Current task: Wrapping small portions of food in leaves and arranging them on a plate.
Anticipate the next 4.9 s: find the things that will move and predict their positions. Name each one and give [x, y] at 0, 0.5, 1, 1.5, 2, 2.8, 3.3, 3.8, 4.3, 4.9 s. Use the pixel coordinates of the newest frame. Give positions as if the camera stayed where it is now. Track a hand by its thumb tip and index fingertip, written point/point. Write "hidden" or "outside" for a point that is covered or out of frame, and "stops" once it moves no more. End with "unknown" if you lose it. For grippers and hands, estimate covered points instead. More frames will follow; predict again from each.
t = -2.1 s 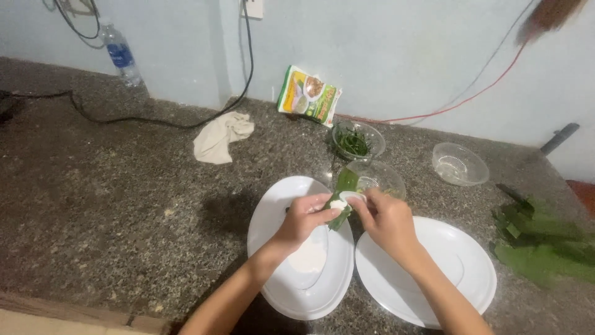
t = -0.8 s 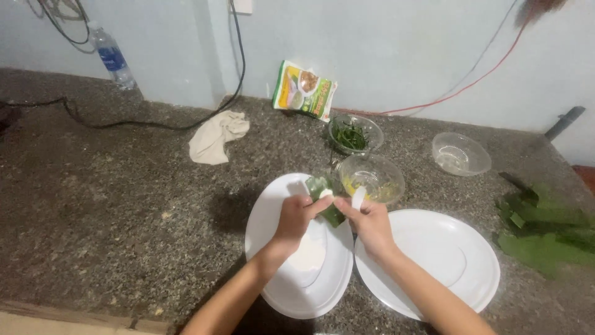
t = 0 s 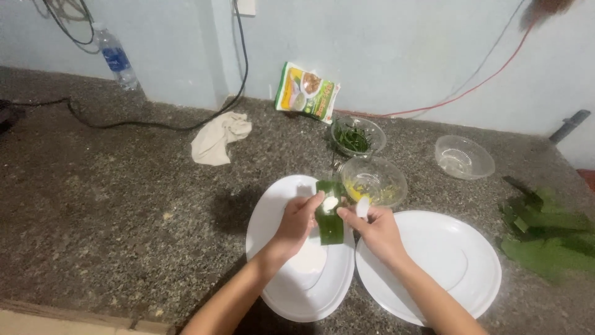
banana leaf wrapper with dough filling: [329, 213] [332, 222] [336, 218] [339, 216] [336, 212] [327, 206] [310, 203] [315, 211] [317, 219] [317, 224]
white plastic spoon: [363, 207] [352, 201] [357, 196] [364, 197] [366, 191] [366, 181] [397, 167] [391, 167] [389, 170] [385, 171]
left hand: [331, 188]/[310, 214] [331, 196]/[324, 218] [345, 207]/[352, 208] [344, 219]/[345, 211] [345, 215]/[350, 204] [342, 196]/[335, 195] [322, 189]/[319, 198] [320, 192]/[324, 193] [323, 202]/[332, 204] [320, 206]/[329, 210]
right hand: [341, 211]/[343, 216] [327, 217]/[342, 201] [332, 205]/[346, 205] [336, 205]/[353, 211] [342, 197]/[349, 199] [370, 180]/[355, 192] [402, 176]/[408, 171] [402, 163]/[399, 165] [397, 166]/[392, 170] [395, 166]/[389, 170]

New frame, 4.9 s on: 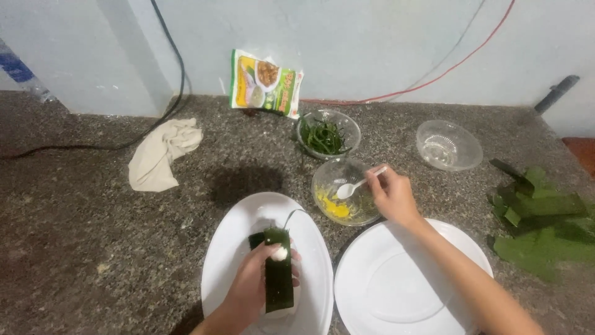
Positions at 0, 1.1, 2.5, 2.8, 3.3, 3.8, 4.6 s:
white plastic spoon: [359, 182] [348, 191] [294, 283] [291, 278] [318, 263] [310, 248] [323, 238]
left hand: [280, 247]/[292, 248] [266, 240]/[295, 235] [273, 249]/[287, 245] [271, 251]/[280, 244] [266, 248]/[273, 241] [266, 249]/[291, 251] [265, 247]/[288, 249]
right hand: [369, 176]/[363, 181] [371, 180]/[363, 186] [332, 313]/[327, 308] [340, 303]/[327, 295] [353, 253]/[348, 254] [341, 229]/[341, 229] [346, 218]/[343, 215]

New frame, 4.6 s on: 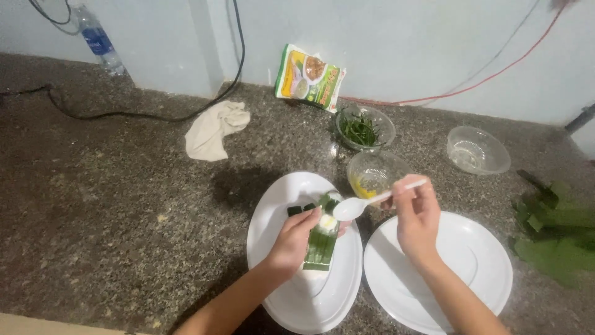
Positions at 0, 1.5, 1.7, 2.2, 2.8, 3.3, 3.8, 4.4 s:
banana leaf wrapper with dough filling: [323, 234] [289, 198] [285, 200] [319, 224] [344, 251] [341, 253] [338, 250] [343, 257]
white plastic spoon: [374, 199] [347, 238] stops
empty white oval plate: [438, 274] [438, 274] [438, 278] [454, 255] stops
left hand: [318, 207]/[334, 213] [273, 177]/[294, 172] [277, 181]/[296, 179] [310, 192]/[333, 198] [345, 251]/[358, 251] [343, 253]/[355, 247] [339, 241]/[338, 253] [347, 258]/[354, 255]
right hand: [392, 188]/[389, 186] [354, 266]/[373, 247] [366, 333]/[388, 304] [365, 254]/[375, 238] [360, 227]/[354, 224] [357, 239]/[346, 232] [359, 241]/[352, 222] [355, 248]/[351, 240]

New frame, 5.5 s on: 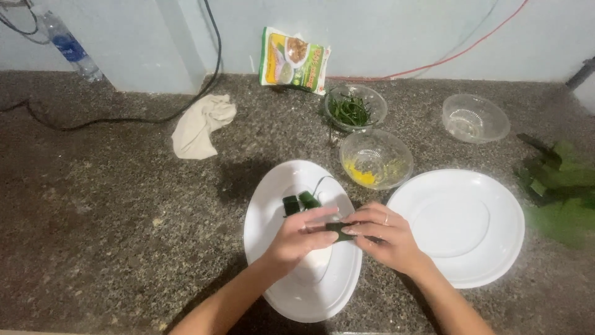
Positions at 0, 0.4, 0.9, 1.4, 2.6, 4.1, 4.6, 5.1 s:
banana leaf wrapper with dough filling: [338, 232] [335, 227] [332, 222] [308, 208] [302, 191] [304, 188] [308, 195] [321, 214]
thin green leaf tie strip: hidden hidden hidden hidden [359, 77] [314, 199] [317, 210] [325, 223]
left hand: [336, 239]/[337, 212] [332, 235]/[330, 204] [329, 227]/[325, 213] [309, 210]/[315, 210] [296, 195]/[296, 186] [294, 192]/[292, 185] [301, 195]/[300, 191] [316, 211]/[318, 207]
right hand: [350, 236]/[343, 229] [347, 233]/[347, 212] [338, 231]/[346, 238] [344, 218]/[339, 221] [366, 69]/[365, 73] [325, 205]/[318, 198] [333, 235]/[323, 227] [332, 230]/[327, 212]

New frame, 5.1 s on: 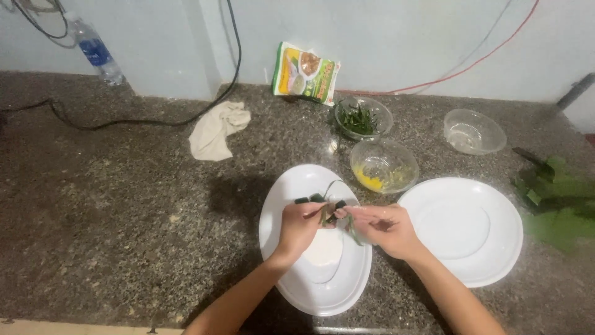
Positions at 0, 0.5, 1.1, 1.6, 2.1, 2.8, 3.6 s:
banana leaf wrapper with dough filling: [338, 209] [341, 213] [345, 229] [343, 231] [342, 236] [343, 227] [335, 224]
thin green leaf tie strip: [342, 218] [346, 211] [338, 220] [337, 215] [333, 227] [340, 218] [336, 221]
left hand: [333, 207]/[334, 205] [333, 212]/[333, 204] [339, 223]/[338, 222] [340, 226]/[333, 221] [340, 230]/[336, 229] [342, 222]/[338, 221] [335, 220]/[335, 211]
right hand: [350, 223]/[346, 206] [350, 211]/[347, 208] [345, 217]/[340, 213] [346, 214]/[342, 209] [336, 225]/[331, 217] [346, 218]/[341, 222] [342, 230]/[342, 221]

